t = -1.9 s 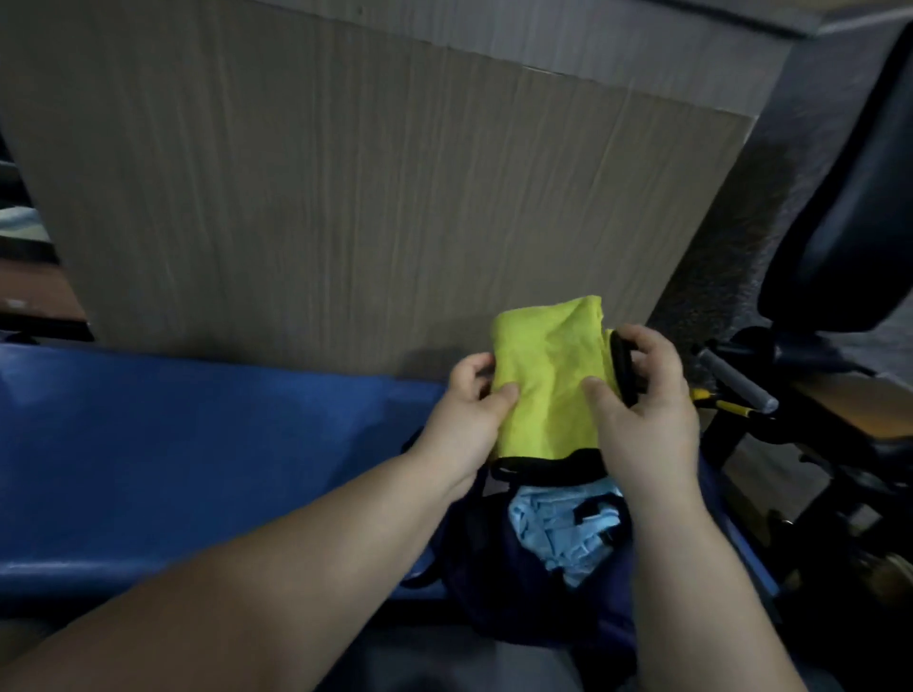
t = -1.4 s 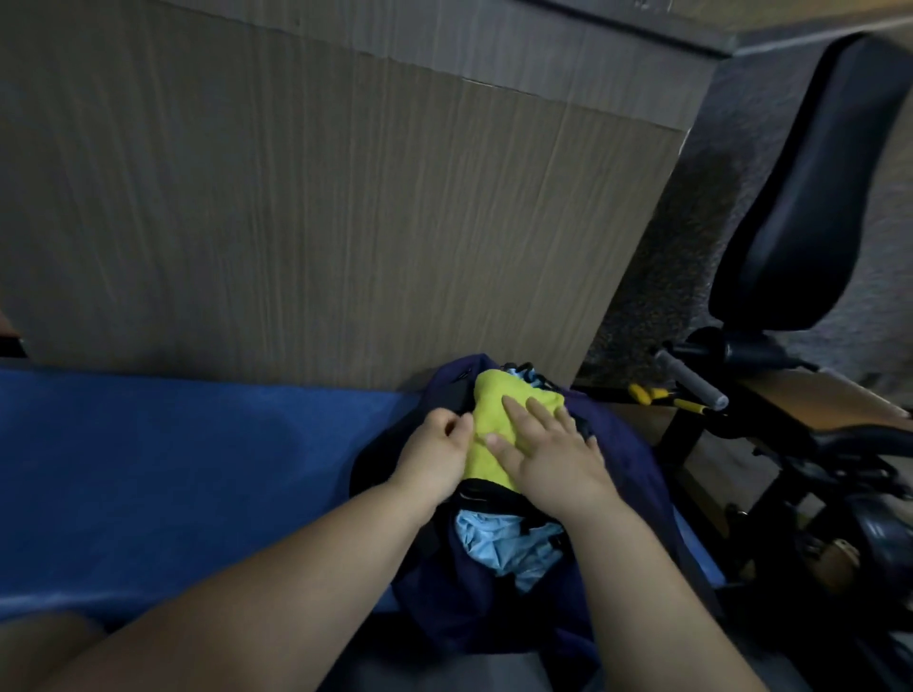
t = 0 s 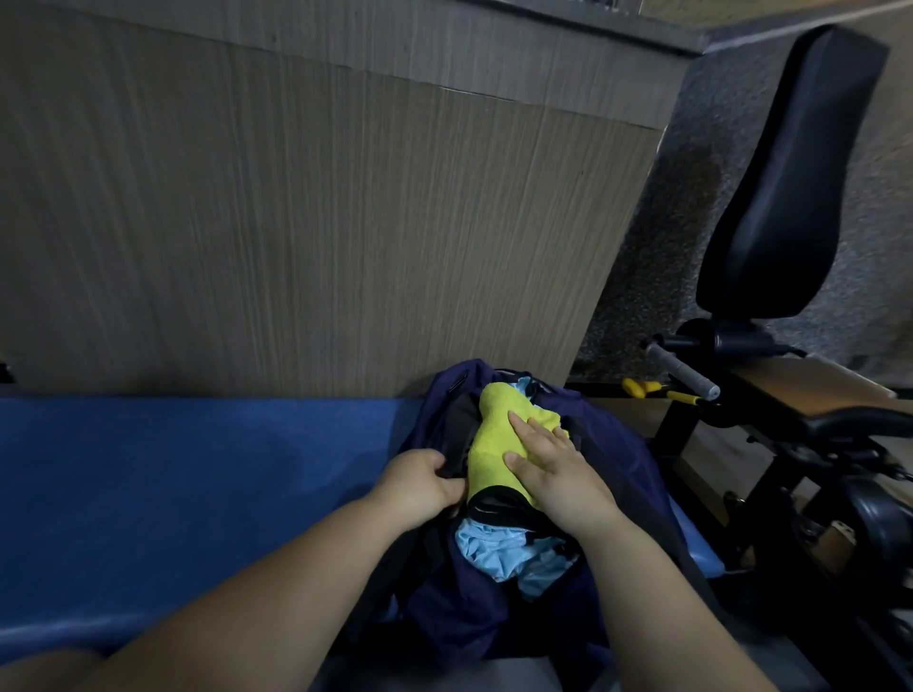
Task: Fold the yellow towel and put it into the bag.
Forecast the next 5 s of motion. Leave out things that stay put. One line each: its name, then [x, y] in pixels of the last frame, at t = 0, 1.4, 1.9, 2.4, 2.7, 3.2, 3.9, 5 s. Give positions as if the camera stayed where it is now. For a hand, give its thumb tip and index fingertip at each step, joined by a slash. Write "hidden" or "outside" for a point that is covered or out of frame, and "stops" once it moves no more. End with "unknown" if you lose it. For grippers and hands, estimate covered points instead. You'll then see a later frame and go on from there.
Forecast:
yellow towel with black trim: [505, 449] [391, 404] stops
navy duffel bag: [525, 521] [534, 513] [535, 509] [537, 501] [521, 502] [521, 494] [419, 484] [376, 455]
left hand: [470, 482]/[455, 483] [510, 471]/[471, 426] [538, 466]/[503, 433] [533, 461]/[493, 423] [476, 418]/[500, 412] [434, 451]/[383, 448] [249, 443]/[215, 436] [243, 427]/[224, 371]
right hand: [505, 452]/[508, 409] [577, 478]/[596, 504] [592, 462]/[597, 493] [635, 399]/[613, 406] [522, 407]/[571, 400] [475, 449]/[536, 415] [337, 480]/[331, 393] [237, 425]/[257, 367]

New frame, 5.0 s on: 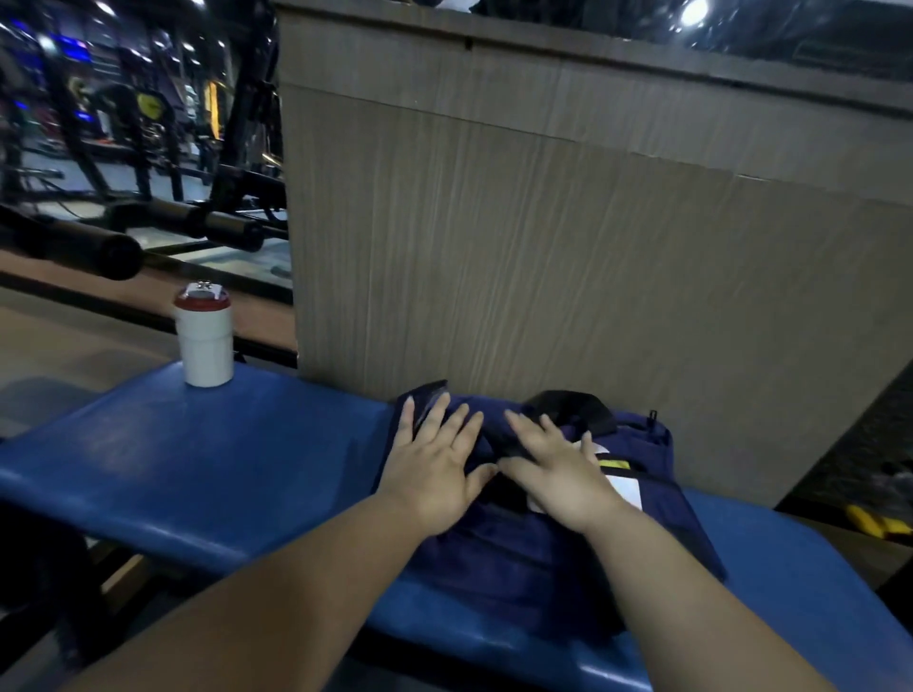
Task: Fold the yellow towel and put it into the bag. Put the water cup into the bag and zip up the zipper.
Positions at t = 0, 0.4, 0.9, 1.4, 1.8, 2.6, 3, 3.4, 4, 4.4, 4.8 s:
navy duffel bag: [542, 507] [522, 459] [522, 459] [522, 459] [514, 462] [525, 477] [530, 482] [499, 470] [519, 492] [527, 505] [534, 505]
white cup with red lid: [205, 337] [205, 337] [205, 337] [207, 327] [226, 344] [384, 410] [385, 404] [368, 429] [386, 492] [388, 496] [384, 512]
left hand: [491, 460]/[477, 404] [392, 423]/[396, 384] [222, 342]/[180, 291] [237, 344]/[187, 319] [254, 332]/[217, 336] [340, 428]/[321, 414] [343, 426]/[330, 448] [327, 366]/[330, 384] [389, 395]/[382, 409] [394, 442]/[409, 429] [408, 457]/[407, 421]
right hand: [494, 459]/[505, 407] [397, 413]/[410, 385] [232, 389]/[250, 359] [215, 442]/[233, 411] [260, 413]/[251, 407] [379, 375]/[421, 355] [380, 371]/[424, 356] [351, 392]/[401, 375] [398, 442]/[410, 411] [427, 450]/[429, 458] [432, 426]/[426, 435]

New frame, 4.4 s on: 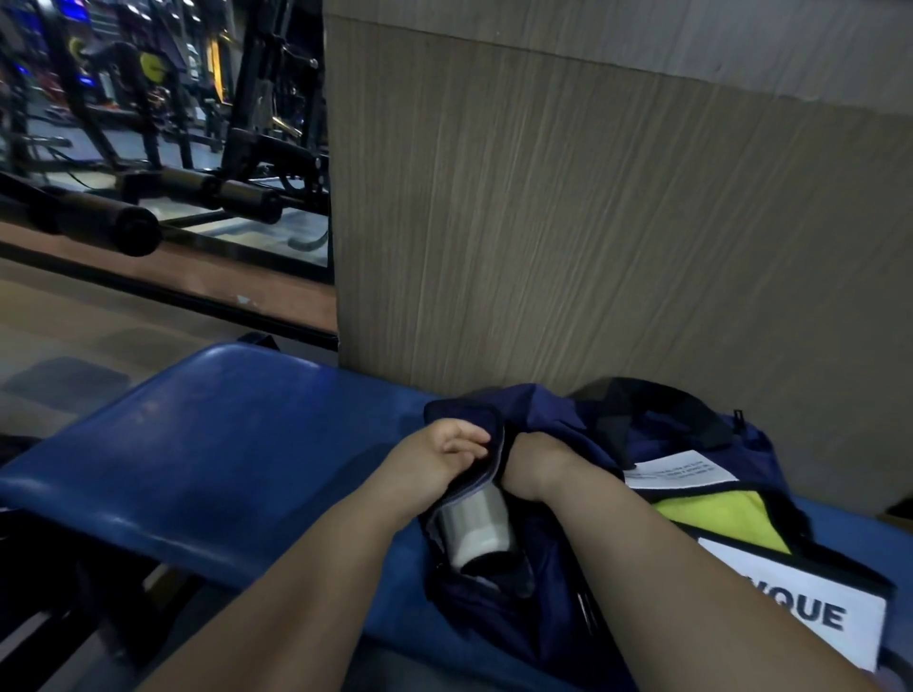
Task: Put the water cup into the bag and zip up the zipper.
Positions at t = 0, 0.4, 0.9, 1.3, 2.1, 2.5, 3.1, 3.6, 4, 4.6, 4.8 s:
navy duffel bag: [642, 535] [641, 531] [638, 528] [602, 526] [607, 536] [613, 538] [630, 540] [621, 543] [597, 538] [568, 519] [569, 516]
white cup with red lid: [475, 522] [482, 552] [482, 552] [482, 552] [482, 552] [482, 552] [482, 552] [482, 552] [482, 552] [482, 552] hidden
left hand: [473, 455]/[491, 439] [488, 471]/[480, 426] [465, 406]/[478, 410] [506, 424]/[483, 421] [453, 435]/[429, 418] [546, 493]/[541, 453] [500, 416]/[494, 413] [609, 458]/[580, 422] [683, 550]/[663, 477] [783, 556]/[751, 477] [774, 541]/[750, 481]
right hand: [505, 460]/[503, 466] [512, 434]/[505, 443] [493, 474]/[464, 405] [569, 436]/[574, 405] [715, 470]/[700, 454] [597, 500]/[597, 439] [611, 465]/[614, 459] [616, 472]/[596, 451] [734, 484]/[717, 457] [766, 522]/[758, 500] [779, 525]/[763, 511]

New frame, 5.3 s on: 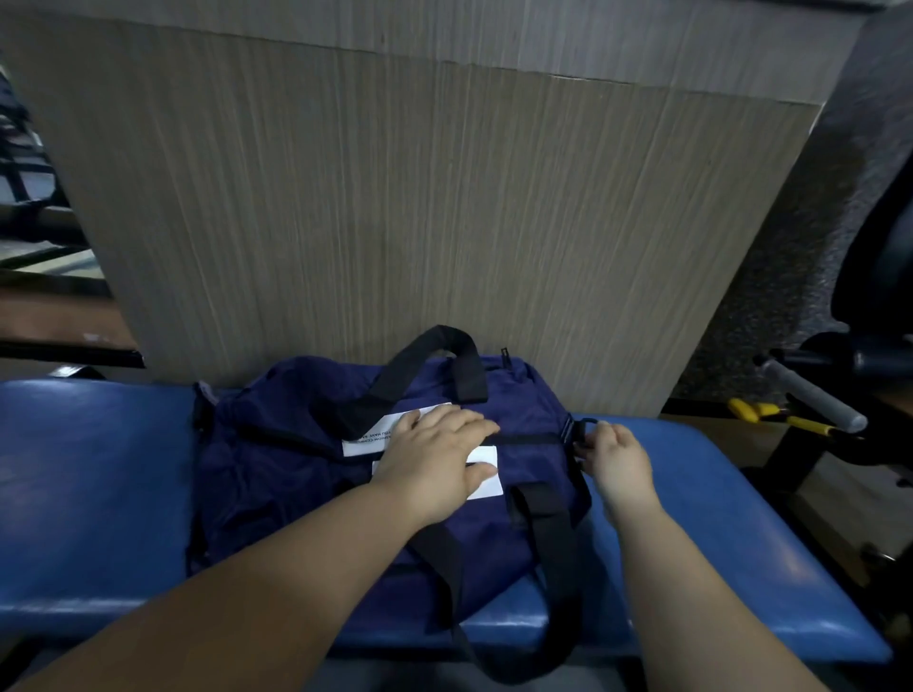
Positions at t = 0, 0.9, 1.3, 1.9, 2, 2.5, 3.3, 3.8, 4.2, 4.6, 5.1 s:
navy duffel bag: [388, 478] [390, 471] [387, 473] [388, 473] [387, 473] [388, 479] [404, 480] [427, 484] [432, 485] [425, 477] [419, 475]
left hand: [495, 456]/[499, 412] [627, 442]/[578, 426] [591, 406]/[568, 431] [584, 406]/[576, 421] [585, 410]/[575, 422] [564, 401]/[542, 413] [504, 393]/[479, 408] [350, 368]/[328, 389] [337, 379]/[313, 403] [242, 367]/[223, 396] [223, 495]/[216, 478]
right hand: [598, 424]/[583, 445] [637, 410]/[629, 427] [622, 407]/[615, 421] [566, 455]/[558, 414] [563, 449]/[559, 423] [583, 441]/[582, 432] [520, 433]/[521, 430] [532, 432]/[540, 416] [413, 435]/[418, 425] [427, 427]/[435, 431] [259, 485]/[232, 418]

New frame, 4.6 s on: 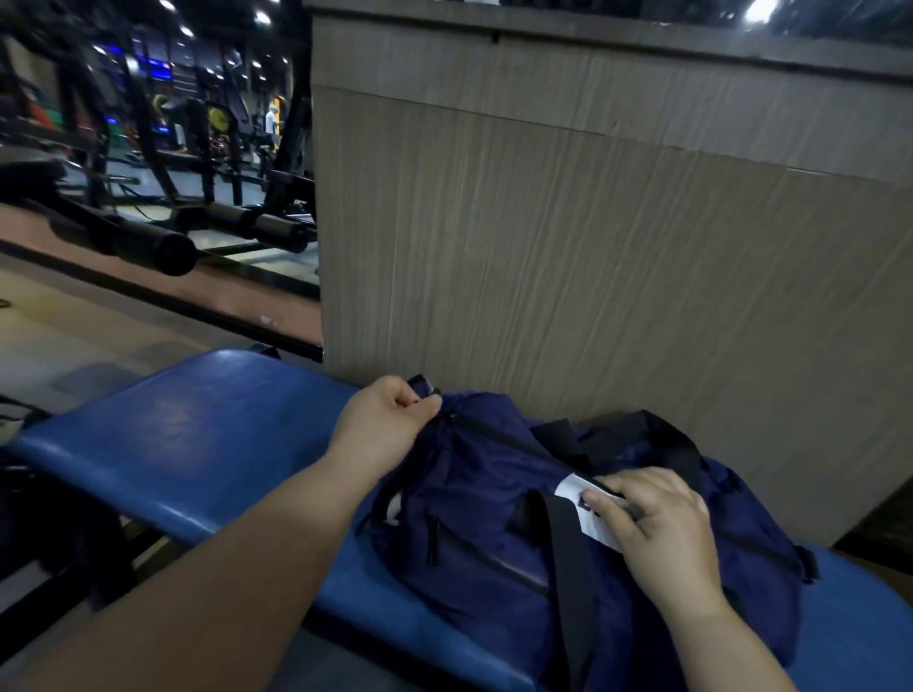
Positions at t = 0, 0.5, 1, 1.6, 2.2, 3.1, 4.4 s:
navy duffel bag: [585, 542] [567, 535] [551, 506] [559, 512] [550, 507] [561, 514] [511, 513]
left hand: [436, 391]/[418, 413] [386, 495]/[383, 478] [383, 504]/[387, 484] [390, 487]/[385, 479] [383, 473]/[363, 463] [410, 505]/[393, 508] [422, 508]/[390, 497]
right hand: [593, 491]/[593, 496] [450, 504]/[438, 438] [417, 490]/[439, 441] [494, 462]/[472, 444] [385, 509]/[392, 492] [399, 474]/[400, 489] [418, 385]/[423, 388]

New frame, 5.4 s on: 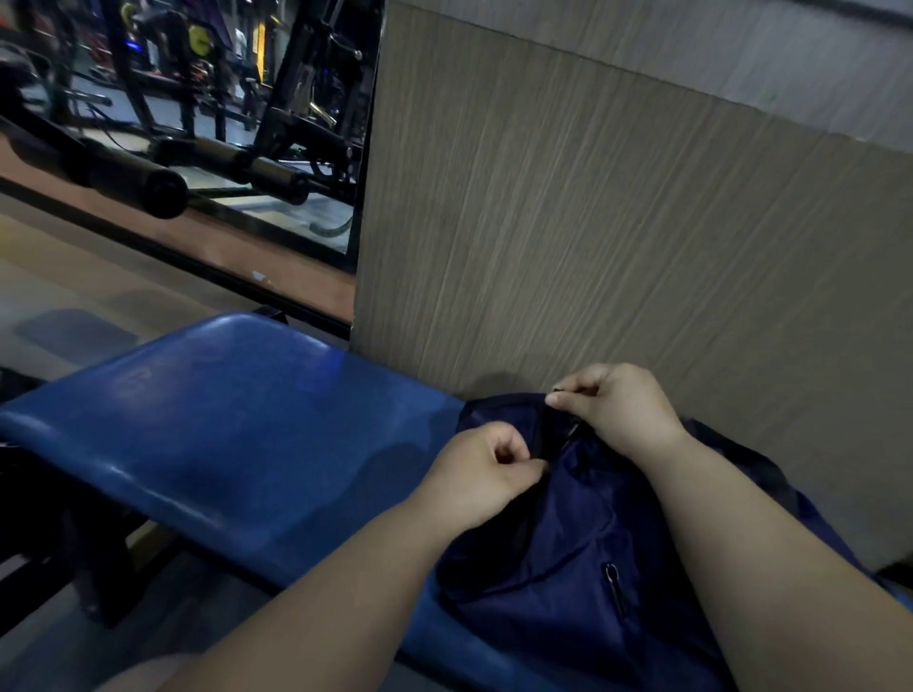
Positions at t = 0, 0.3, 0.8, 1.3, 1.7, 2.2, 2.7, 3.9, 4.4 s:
navy duffel bag: [635, 556] [610, 553] [607, 544] [596, 545] [600, 533] [625, 544] [625, 553] [672, 598] [694, 614]
left hand: [548, 459]/[528, 465] [561, 414]/[522, 413] [547, 424]/[532, 430] [545, 442]/[526, 449] [478, 397]/[477, 412] [502, 395]/[489, 395] [465, 395]/[469, 399] [622, 522]/[633, 480] [629, 657]/[646, 558]
right hand: [541, 399]/[549, 400] [551, 401]/[556, 397] [534, 389]/[539, 385] [495, 397]/[501, 390] [489, 392]/[514, 382] [514, 434]/[516, 419] [524, 433]/[517, 421] [744, 497]/[719, 460] [663, 657]/[702, 513]

